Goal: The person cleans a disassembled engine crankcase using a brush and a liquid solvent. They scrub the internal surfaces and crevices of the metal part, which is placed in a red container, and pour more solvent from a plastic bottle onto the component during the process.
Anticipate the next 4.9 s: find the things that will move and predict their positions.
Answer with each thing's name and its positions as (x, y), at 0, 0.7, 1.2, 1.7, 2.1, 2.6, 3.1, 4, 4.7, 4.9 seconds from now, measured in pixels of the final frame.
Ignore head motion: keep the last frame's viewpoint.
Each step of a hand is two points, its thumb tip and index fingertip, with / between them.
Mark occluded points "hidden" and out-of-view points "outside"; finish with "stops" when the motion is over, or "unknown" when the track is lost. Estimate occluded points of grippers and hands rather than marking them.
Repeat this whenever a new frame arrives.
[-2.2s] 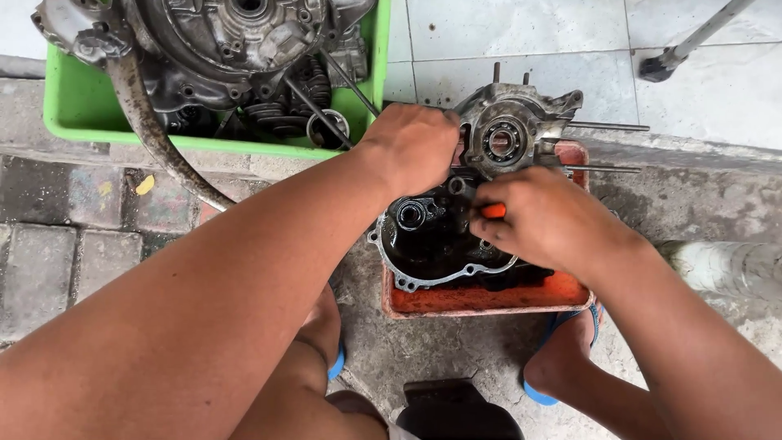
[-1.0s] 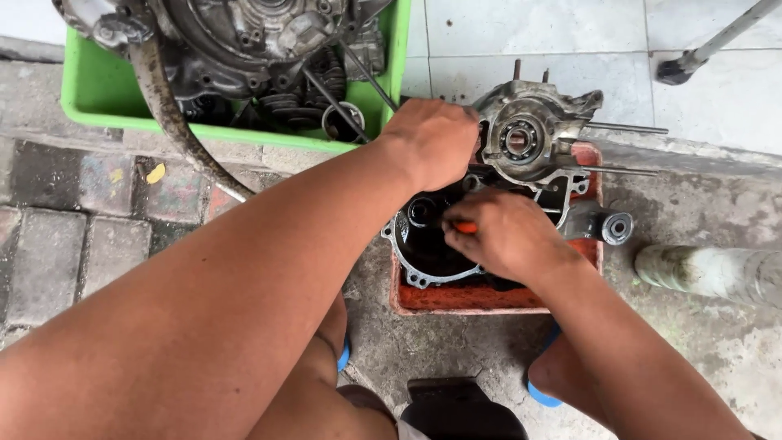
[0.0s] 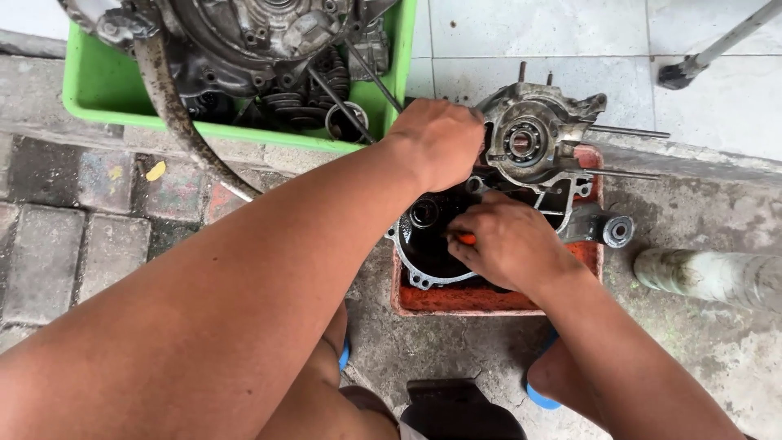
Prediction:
orange-handled paintbrush: (461, 237) (452, 240) (476, 226) (461, 246) (464, 233) (458, 244) (459, 250) (501, 200) (449, 225) (462, 209)
left hand: (456, 140)/(453, 156) (458, 143)/(457, 159) (470, 149)/(455, 166) (463, 153)/(453, 161) (462, 154)/(454, 162) (464, 153)/(458, 161) (460, 156)/(452, 162) (458, 150)/(452, 159) (458, 156)/(447, 163) (457, 157)/(445, 161)
right hand: (449, 247)/(450, 238) (443, 243)/(443, 224) (463, 225)/(463, 204) (449, 240)/(444, 225) (453, 235)/(451, 218) (446, 245)/(442, 229) (451, 260)/(441, 246) (488, 198)/(482, 186) (442, 231)/(452, 205) (441, 222)/(452, 199)

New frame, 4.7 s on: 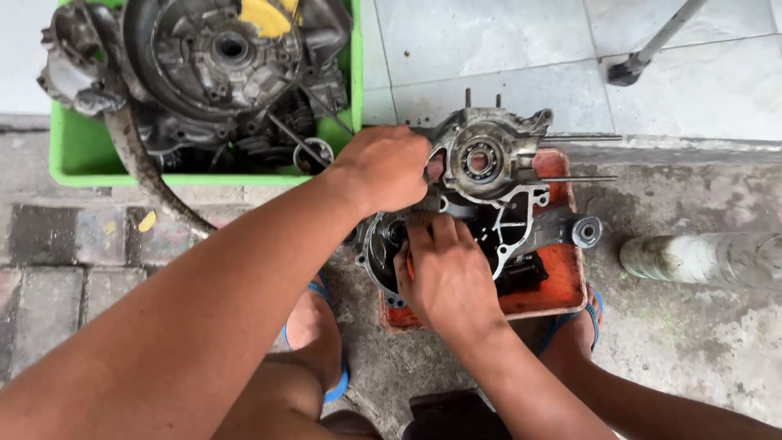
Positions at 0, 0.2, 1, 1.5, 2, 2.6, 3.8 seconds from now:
orange-handled paintbrush: (412, 242) (422, 225) (525, 209) (550, 199) (525, 269) (566, 286) (497, 178)
left hand: (411, 177)/(404, 184) (410, 178)/(403, 182) (409, 182)/(407, 181) (405, 186)/(405, 172) (403, 179)/(405, 168) (404, 184)/(401, 174) (402, 188)/(410, 162)
right hand: (405, 249)/(413, 223) (403, 241)/(411, 218) (520, 215)/(515, 196) (548, 209)/(539, 192) (515, 273)/(521, 263) (584, 277)/(565, 278) (493, 181)/(481, 160)

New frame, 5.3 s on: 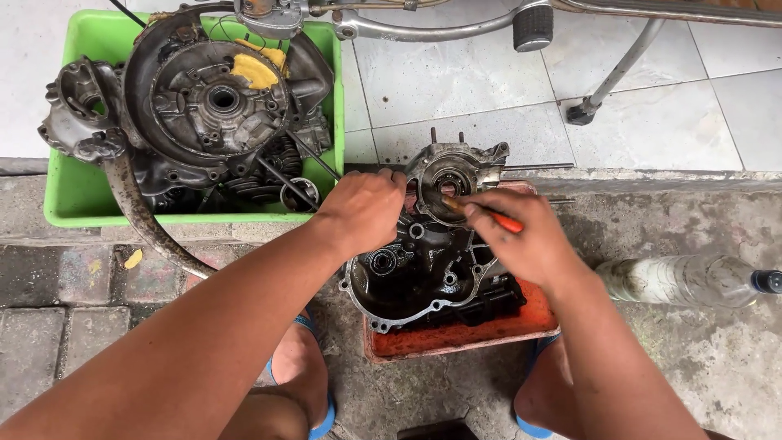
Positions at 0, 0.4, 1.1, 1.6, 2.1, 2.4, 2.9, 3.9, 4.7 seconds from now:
orange-handled paintbrush: (472, 210) (483, 200) (511, 203) (532, 211) (526, 209) (518, 208) (487, 207) (479, 247) (473, 209)
right hand: (472, 212)/(463, 205) (480, 201)/(473, 201) (511, 212)/(504, 198) (536, 213)/(528, 204) (526, 224)/(515, 206) (513, 214)/(505, 198) (480, 209)/(476, 195) (476, 250)/(467, 237) (472, 213)/(465, 195)

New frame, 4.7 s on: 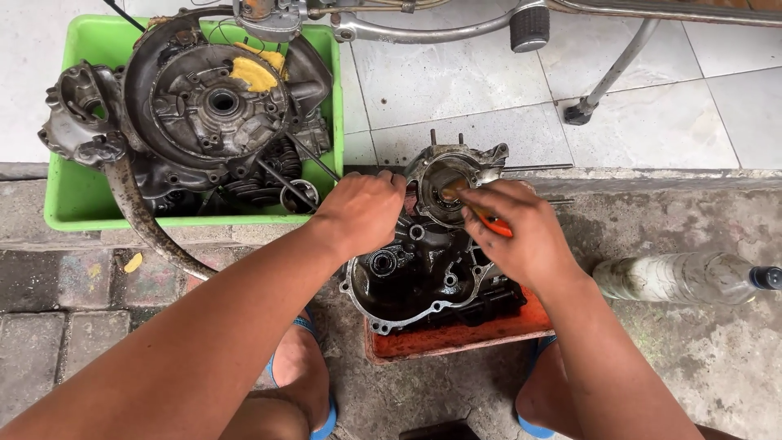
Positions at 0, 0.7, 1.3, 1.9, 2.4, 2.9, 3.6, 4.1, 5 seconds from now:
orange-handled paintbrush: (473, 208) (473, 204) (489, 202) (516, 205) (524, 198) (482, 201) (503, 204) (495, 211) (476, 204)
right hand: (472, 212)/(465, 194) (470, 207)/(459, 191) (483, 212)/(481, 197) (516, 217)/(508, 205) (519, 213)/(510, 197) (478, 211)/(470, 197) (492, 207)/(484, 196) (495, 217)/(488, 208) (470, 210)/(464, 205)

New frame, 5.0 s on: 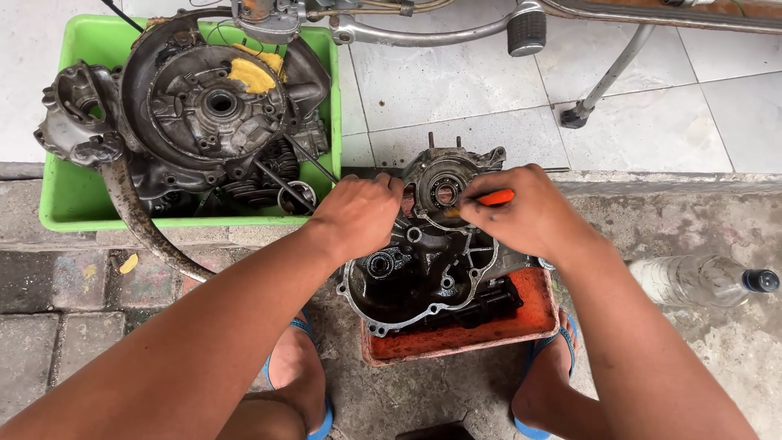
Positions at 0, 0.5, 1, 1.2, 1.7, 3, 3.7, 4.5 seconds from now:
orange-handled paintbrush: (473, 205) (500, 182) (486, 195) (479, 214) (510, 209) (533, 198) (529, 205) (523, 184)
right hand: (467, 211)/(461, 206) (493, 183)/(488, 177) (480, 197)/(478, 182) (474, 218)/(473, 197) (507, 217)/(504, 201) (524, 210)/(528, 195) (526, 209)/(520, 197) (530, 191)/(527, 183)

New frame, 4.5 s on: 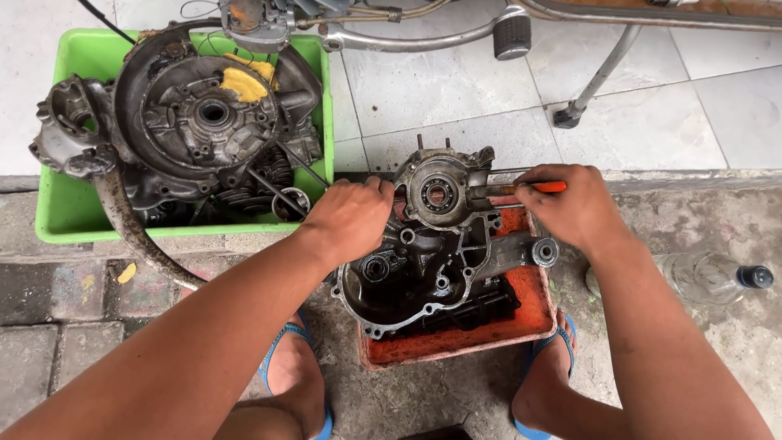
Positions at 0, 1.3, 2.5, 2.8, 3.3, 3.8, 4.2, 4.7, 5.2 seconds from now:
orange-handled paintbrush: (516, 189) (514, 198) (530, 272) (524, 284) (512, 254) (467, 274) (537, 249) (527, 213) (544, 213)
right hand: (522, 197)/(519, 189) (514, 204)/(510, 192) (522, 275)/(518, 261) (515, 286)/(513, 274) (501, 260)/(498, 246) (466, 293)/(467, 269) (536, 254)/(536, 241) (521, 220)/(523, 205) (541, 213)/(541, 199)

